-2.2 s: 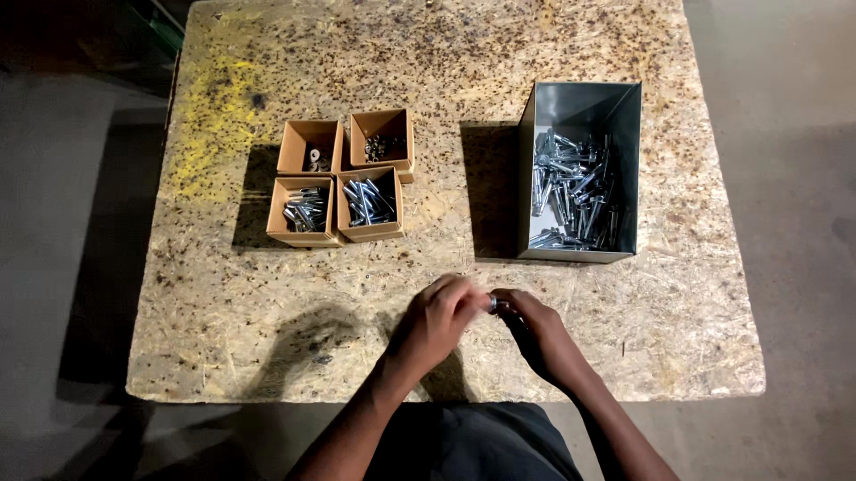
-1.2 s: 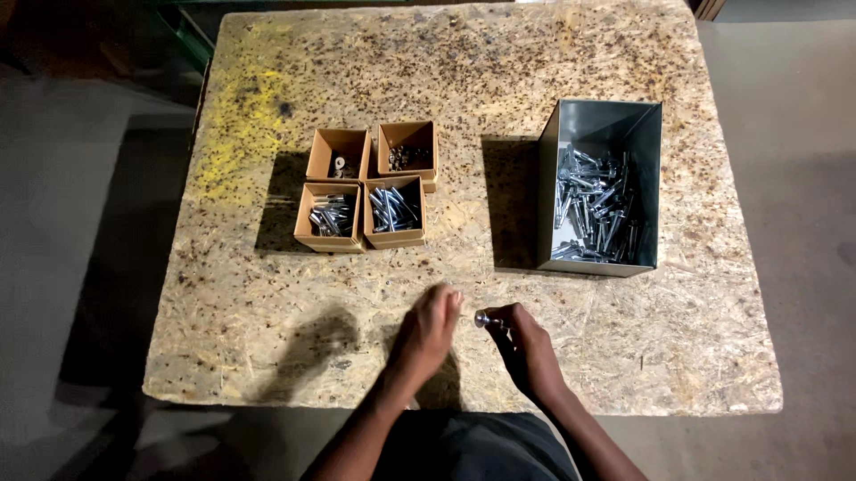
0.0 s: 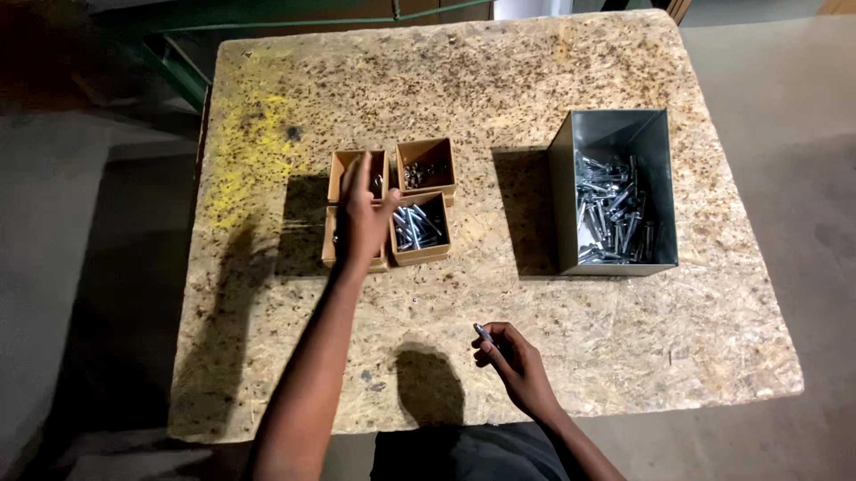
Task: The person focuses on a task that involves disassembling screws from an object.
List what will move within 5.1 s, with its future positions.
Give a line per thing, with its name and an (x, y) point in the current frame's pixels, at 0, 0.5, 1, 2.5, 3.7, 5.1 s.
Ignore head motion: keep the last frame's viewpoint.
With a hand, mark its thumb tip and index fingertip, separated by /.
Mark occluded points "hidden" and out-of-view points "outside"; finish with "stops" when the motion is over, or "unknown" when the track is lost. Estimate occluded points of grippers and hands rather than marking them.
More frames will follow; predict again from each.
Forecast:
steel anchor bolt: (486, 337) (454, 334) (455, 287) hidden hidden hidden
steel anchor bolt: hidden hidden hidden hidden (538, 342) (523, 327)
flat metal washer: hidden hidden hidden hidden (534, 339) (516, 325)
shiny metal sleeve: (483, 333) (435, 311) (350, 251) hidden hidden hidden
left hand: (396, 191)/(365, 148) (429, 293)/(433, 288) (365, 272)/(363, 262) (493, 340)/(496, 331) (530, 345)/(534, 331) (518, 316)/(521, 311)
right hand: (484, 344)/(480, 337) (459, 344)/(453, 329) (465, 306)/(462, 279) (593, 240)/(587, 230) (540, 348)/(525, 345) (519, 333)/(512, 322)

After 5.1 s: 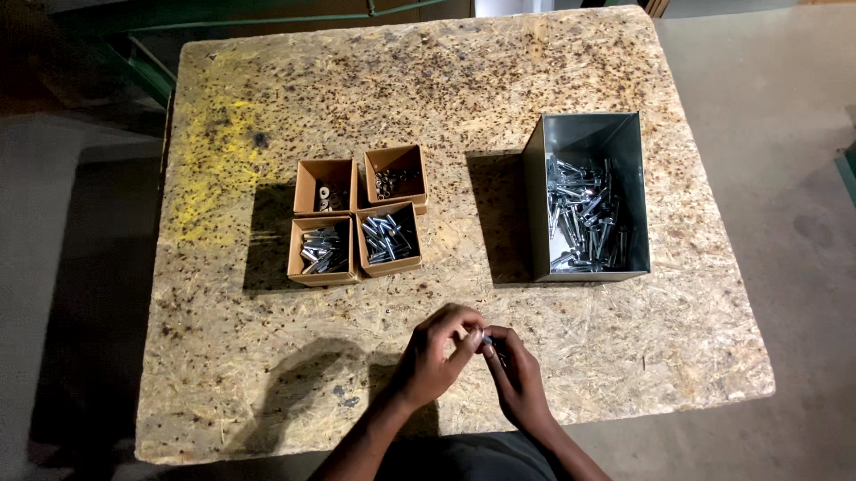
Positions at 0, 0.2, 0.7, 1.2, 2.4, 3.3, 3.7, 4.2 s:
steel anchor bolt: (488, 342) (486, 338) (488, 329) (495, 326) (442, 347) (419, 279) hidden hidden
left hand: (479, 333)/(483, 329) (474, 340)/(487, 325) (468, 300)/(459, 319) (497, 313)/(501, 297) (443, 349)/(448, 336) (346, 315)/(349, 311) (382, 328)/(388, 325) (428, 336)/(435, 335)
right hand: (484, 349)/(477, 336) (486, 346)/(476, 335) (486, 337)/(483, 323) (493, 329)/(486, 317) (436, 354)/(438, 342) (415, 303)/(418, 259) (451, 296)/(446, 267) (608, 253)/(604, 239)

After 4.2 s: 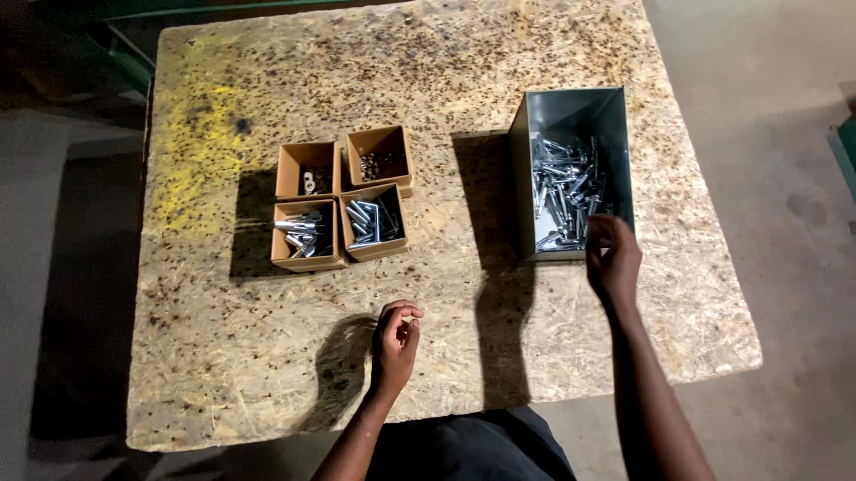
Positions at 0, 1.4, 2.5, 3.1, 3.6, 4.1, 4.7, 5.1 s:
steel anchor bolt: hidden (495, 324) (452, 335) (446, 336) (444, 334) (459, 325) (454, 312) (444, 310)
flat metal washer: hidden (494, 321) (447, 332) (444, 335) (441, 332) (456, 322) (447, 306) hidden
left hand: (413, 320)/(420, 319) (481, 328)/(490, 311) (436, 345)/(430, 352) (424, 343)/(418, 300) (434, 333)/(427, 332) (385, 185)/(389, 200) (454, 313)/(453, 295) (333, 177)/(317, 156)
right hand: (591, 231)/(586, 218) (489, 334)/(479, 314) (449, 343)/(452, 324) (444, 344)/(445, 316) (440, 343)/(442, 328) (456, 330)/(461, 318) (448, 323)/(454, 309) (442, 319)/(442, 305)

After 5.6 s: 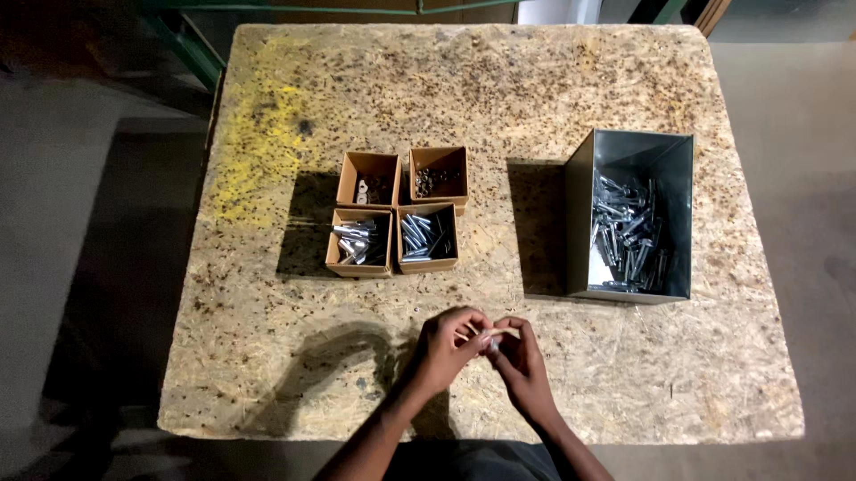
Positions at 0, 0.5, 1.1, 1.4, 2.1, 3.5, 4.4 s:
small cardboard box of metal sleeves: (360, 242) (360, 242) (360, 242) (360, 242) (364, 274) (355, 247) (351, 243)
shiny metal sleeve: (486, 337) (361, 231) hidden hidden hidden hidden hidden
left hand: (490, 338)/(490, 331) (352, 235)/(351, 226) (358, 231)/(359, 211) (438, 289)/(440, 275) (374, 310)/(379, 305) (446, 264)/(448, 262) (373, 269)/(371, 260)
right hand: (488, 345)/(495, 330) (478, 353)/(478, 335) (479, 354)/(477, 339) (502, 342)/(493, 331) (497, 353)/(488, 340) (500, 353)/(508, 336) (642, 270)/(660, 248)

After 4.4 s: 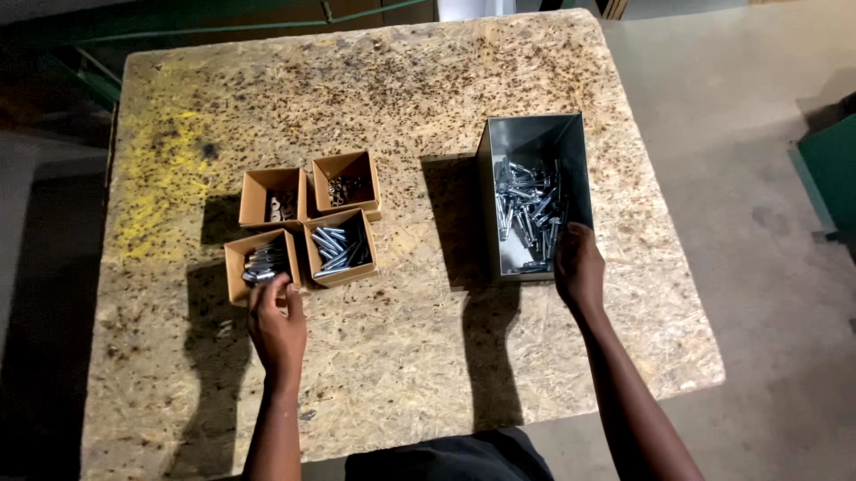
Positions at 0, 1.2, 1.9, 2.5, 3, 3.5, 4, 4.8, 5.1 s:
steel anchor bolt: hidden (442, 340) (426, 344) (413, 349) (417, 347) (414, 342) (420, 333) (408, 323) (408, 323)
flat metal washer: hidden (438, 339) (423, 342) (417, 345) (413, 347) (415, 339) (416, 332) (398, 316) hidden
left hand: (292, 288)/(289, 279) (423, 337)/(415, 340) (397, 342)/(401, 317) (404, 336)/(400, 347) (395, 336)/(401, 326) (401, 340)/(397, 337) (350, 207)/(350, 205) (402, 324)/(398, 314) (384, 297)/(381, 295)
right hand: (558, 249)/(571, 225) (440, 352)/(431, 339) (428, 355)/(416, 346) (415, 362)/(404, 346) (413, 359)/(407, 343) (415, 353)/(409, 337) (423, 345)/(416, 333) (405, 335)/(402, 322) (405, 334)/(403, 318)

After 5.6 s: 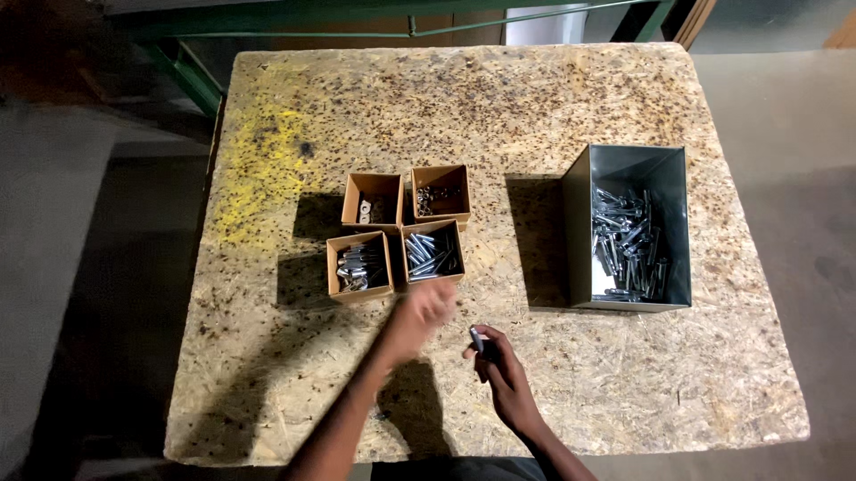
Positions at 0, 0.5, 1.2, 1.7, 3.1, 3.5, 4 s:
steel anchor bolt: (477, 341) (460, 353) hidden hidden hidden hidden hidden
steel anchor bolt: hidden hidden hidden hidden (536, 353) (539, 380) (528, 386)
flat metal washer: hidden hidden hidden hidden (533, 351) (536, 377) (524, 385)
shiny metal sleeve: (476, 338) (379, 272) hidden hidden hidden hidden hidden
left hand: (450, 306)/(454, 292) (372, 273)/(369, 263) (443, 336)/(445, 330) (467, 336)/(470, 329) (541, 364)/(549, 342) (529, 363)/(522, 368) (523, 380)/(514, 381)
right hand: (481, 356)/(474, 329) (460, 368)/(456, 342) (465, 283)/(464, 237) (578, 314)/(578, 301) (543, 367)/(542, 373) (538, 388)/(538, 369) (528, 396)/(533, 365)

